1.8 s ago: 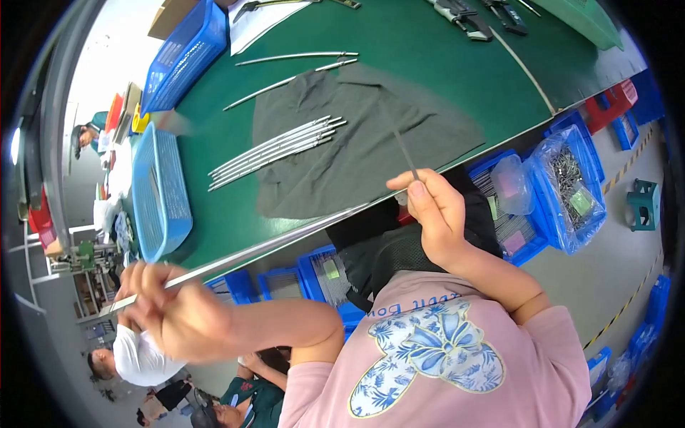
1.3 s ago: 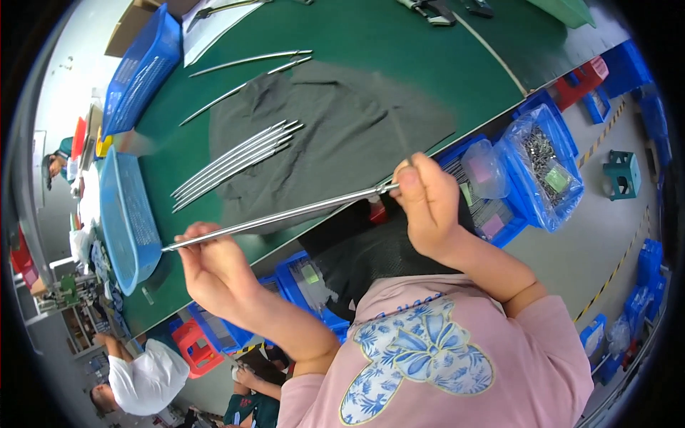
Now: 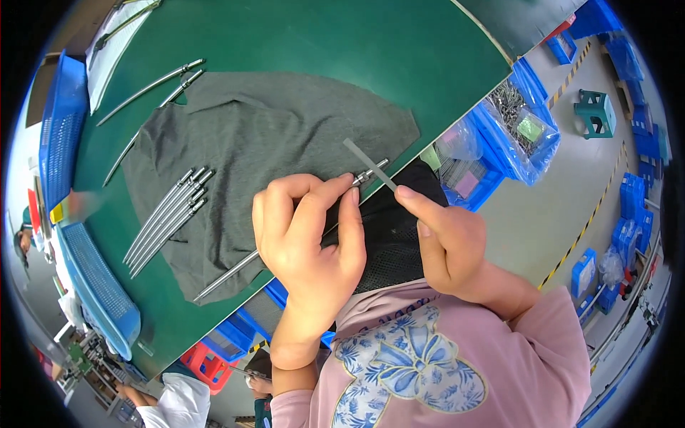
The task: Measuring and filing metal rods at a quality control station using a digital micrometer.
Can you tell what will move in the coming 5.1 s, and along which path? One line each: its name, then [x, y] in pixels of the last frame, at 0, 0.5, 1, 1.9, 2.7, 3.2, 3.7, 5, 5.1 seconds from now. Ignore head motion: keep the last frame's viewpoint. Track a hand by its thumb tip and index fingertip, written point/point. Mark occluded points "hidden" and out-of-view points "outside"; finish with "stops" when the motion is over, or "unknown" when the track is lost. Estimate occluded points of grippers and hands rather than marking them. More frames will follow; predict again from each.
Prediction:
thin flat hand file: [383, 177] [380, 181] [371, 163] [370, 160] [395, 110] [422, 92] [376, 109] [368, 168] [372, 166]
left hand: [344, 194]/[345, 182] [349, 188]/[348, 179] [352, 181]/[351, 181] [346, 182]/[347, 182] [342, 186]/[338, 182] [346, 184]/[343, 181] [346, 196]/[341, 190] [347, 185]/[347, 182] [349, 185]/[348, 182]
right hand: [423, 221]/[402, 190] [424, 223]/[396, 197] [412, 216]/[381, 182] [396, 203]/[373, 177] [374, 163]/[388, 145] [403, 135]/[413, 125] [397, 166]/[392, 160] [413, 222]/[388, 189] [415, 220]/[390, 184]

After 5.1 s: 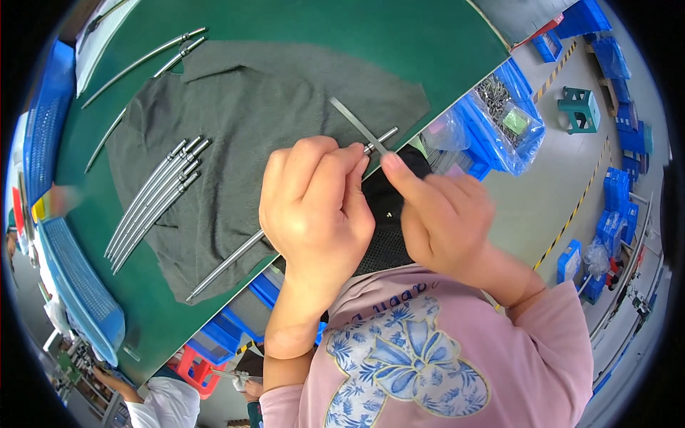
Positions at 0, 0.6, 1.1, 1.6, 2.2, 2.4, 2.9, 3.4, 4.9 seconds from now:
steel rod with collar: [291, 210] [294, 212] [295, 208] [294, 208] [292, 207] [292, 210] [293, 209] [293, 208] [214, 273]
thin flat hand file: [375, 142] [377, 145] [404, 95] [399, 118] [376, 146] [380, 152] [383, 155] [435, 151] [325, 48]
left hand: [352, 161]/[354, 156] [354, 165]/[355, 157] [346, 165]/[347, 158] [339, 171]/[339, 166] [341, 163]/[342, 158] [345, 168]/[348, 159] unknown
right hand: [418, 198]/[395, 159] [416, 201]/[394, 165] [423, 148]/[414, 112] [426, 173]/[412, 140] [412, 205]/[389, 161] [422, 213]/[395, 172] [420, 201]/[394, 167] [441, 191]/[431, 161] [376, 176]/[392, 183]

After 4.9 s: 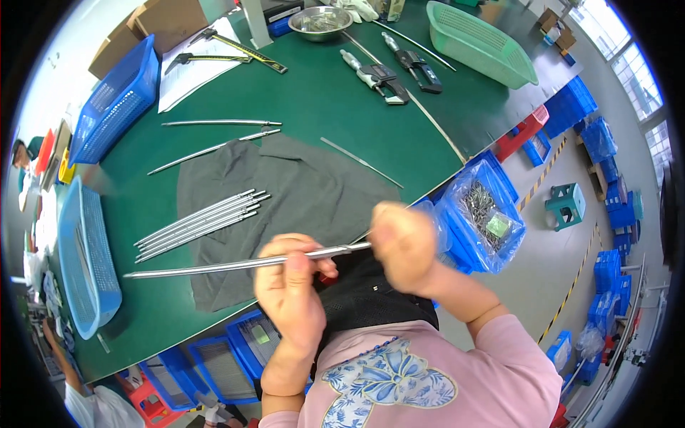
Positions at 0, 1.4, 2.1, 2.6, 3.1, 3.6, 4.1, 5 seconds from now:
steel rod with collar: [257, 263] [225, 278] [244, 279] stops
digital micrometer: [376, 78] [367, 158] [343, 218] [340, 218] [338, 220] [334, 223] [334, 223] [339, 221]
left hand: [296, 253]/[307, 248] [259, 262]/[281, 259] [288, 270]/[304, 273] [290, 267]/[307, 272] [291, 266]/[307, 271] [280, 269]/[296, 280] [277, 270]/[292, 278] [277, 268]/[291, 274]
right hand: [367, 229]/[376, 239] [407, 120]/[338, 139] [381, 120]/[328, 223] [372, 128]/[324, 225] [376, 130]/[321, 229] [355, 136]/[307, 234] [354, 136]/[304, 233] [351, 146]/[301, 234]

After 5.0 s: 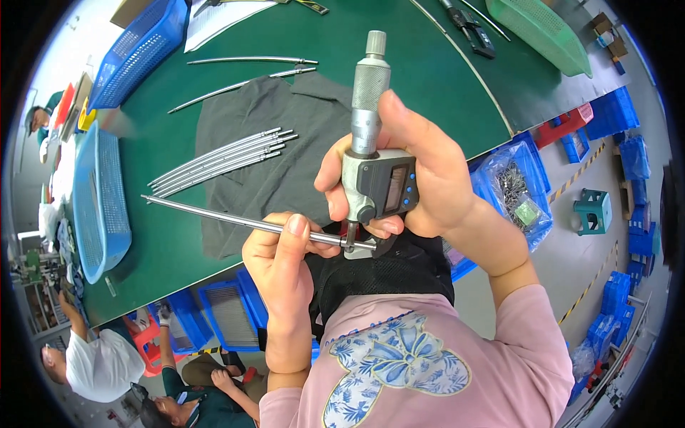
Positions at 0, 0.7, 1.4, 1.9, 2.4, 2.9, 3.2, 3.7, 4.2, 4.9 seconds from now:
steel rod with collar: [257, 225] [261, 228] [256, 227] [270, 226] [242, 241] [314, 270] [314, 278] [238, 236] [268, 239] [271, 245]
digital micrometer: [372, 168] [373, 168] [371, 168] [381, 172] [349, 134] [372, 73] [403, 74] [379, 165] [433, 164] [395, 178]
left hand: [293, 218]/[309, 225] [298, 222]/[315, 232] [290, 223]/[307, 230] [293, 224]/[311, 234] [286, 277]/[297, 294] [340, 303]/[333, 312] [328, 308]/[326, 315] [264, 254]/[237, 190] [288, 241]/[317, 233] [305, 245]/[329, 240]
right hand: [394, 87]/[325, 181] [396, 87]/[331, 181] [387, 96]/[329, 177] [401, 95]/[329, 184] [353, 109]/[324, 132] [342, 50]/[333, 49] [392, 40]/[375, 35] [371, 147]/[371, 142] [476, 101]/[399, 157] [410, 104]/[351, 186]

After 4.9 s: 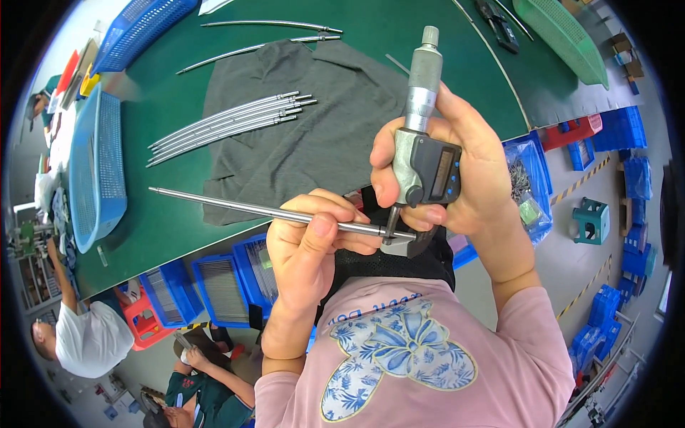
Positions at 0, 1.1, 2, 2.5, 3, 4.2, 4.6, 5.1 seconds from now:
steel rod with collar: [281, 214] [287, 214] [289, 214] [289, 213] [290, 216] [268, 229] [295, 213] [336, 185]
digital micrometer: [422, 153] [421, 161] [420, 162] [423, 163] [421, 166] [463, 46] [458, 34] [461, 40]
left hand: [320, 216]/[344, 213] [318, 217]/[340, 216] [314, 220]/[336, 219] [318, 219]/[340, 218] [315, 222]/[337, 221] [315, 234]/[331, 225] [328, 214]/[343, 201] [380, 220]/[386, 195]
right hand: [442, 82]/[376, 155] [446, 85]/[374, 169] [440, 92]/[365, 173] [442, 93]/[371, 171] [443, 96]/[372, 173] [438, 26]/[453, 39] [446, 43]/[458, 40] [430, 168]/[431, 194]

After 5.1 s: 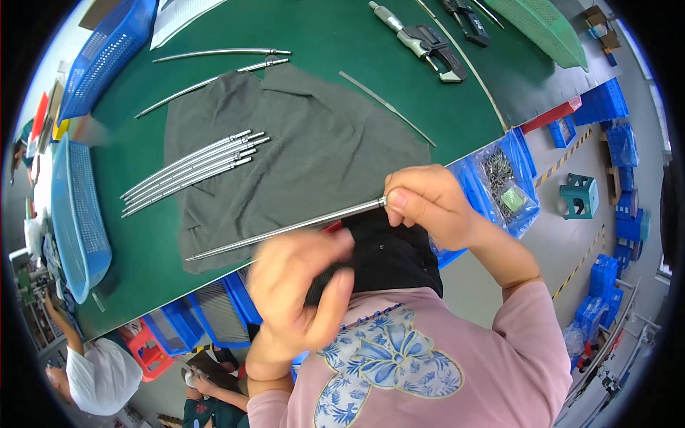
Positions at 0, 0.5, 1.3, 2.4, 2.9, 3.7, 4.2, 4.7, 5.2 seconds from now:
steel rod with collar: [300, 225] [301, 219] [302, 228] [312, 222] [314, 223] stops
thin flat hand file: [391, 107] [406, 119] [415, 170] [395, 198] [389, 187] [393, 197] [389, 191] [389, 194] [453, 184]
left hand: [347, 257]/[350, 232] [349, 207]/[358, 187] [334, 209]/[345, 182] [365, 195]/[368, 184] [369, 194]/[371, 186] [369, 198]/[371, 194] [368, 196]/[369, 193] [368, 198]/[369, 196] [363, 198]/[363, 199]
right hand: [394, 194]/[399, 218] [412, 120]/[421, 118] [444, 205]/[438, 184] [422, 240]/[407, 212] [420, 237]/[404, 206] [417, 246]/[404, 215] [417, 234]/[399, 207] [410, 237]/[399, 205] [445, 244]/[434, 212]

